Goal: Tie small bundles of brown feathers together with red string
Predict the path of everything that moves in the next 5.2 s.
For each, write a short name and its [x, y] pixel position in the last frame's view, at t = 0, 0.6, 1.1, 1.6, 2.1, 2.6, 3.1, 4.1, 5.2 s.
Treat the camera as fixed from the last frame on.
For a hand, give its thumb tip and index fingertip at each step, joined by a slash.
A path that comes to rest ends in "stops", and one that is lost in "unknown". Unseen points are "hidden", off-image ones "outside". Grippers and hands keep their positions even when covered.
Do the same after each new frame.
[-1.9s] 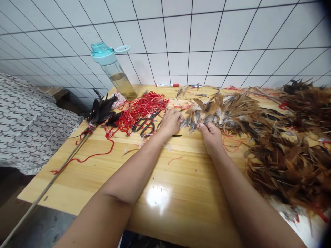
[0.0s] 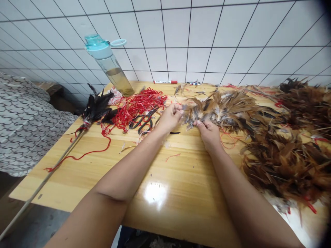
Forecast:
left hand: [182, 112]/[182, 111] [198, 121]/[192, 116] [201, 125]/[193, 126] [196, 123]/[190, 124] [197, 124]/[191, 124] [196, 125]/[188, 125] [202, 127]/[194, 126] [178, 114]/[179, 114] [193, 119]/[192, 118]
right hand: [197, 121]/[194, 124] [194, 123]/[193, 128] [192, 127]/[191, 132] [200, 120]/[197, 121] [199, 121]/[197, 121] [191, 127]/[189, 130] [193, 127]/[192, 132] [204, 117]/[205, 122] unknown

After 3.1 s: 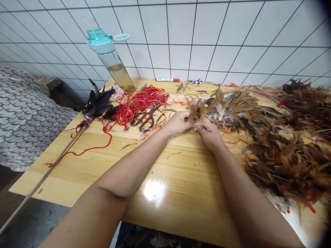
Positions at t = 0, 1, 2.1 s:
left hand: [204, 125]/[197, 124] [180, 112]/[181, 112] [195, 117]/[195, 117]
right hand: [195, 125]/[194, 131] [207, 115]/[208, 121] unknown

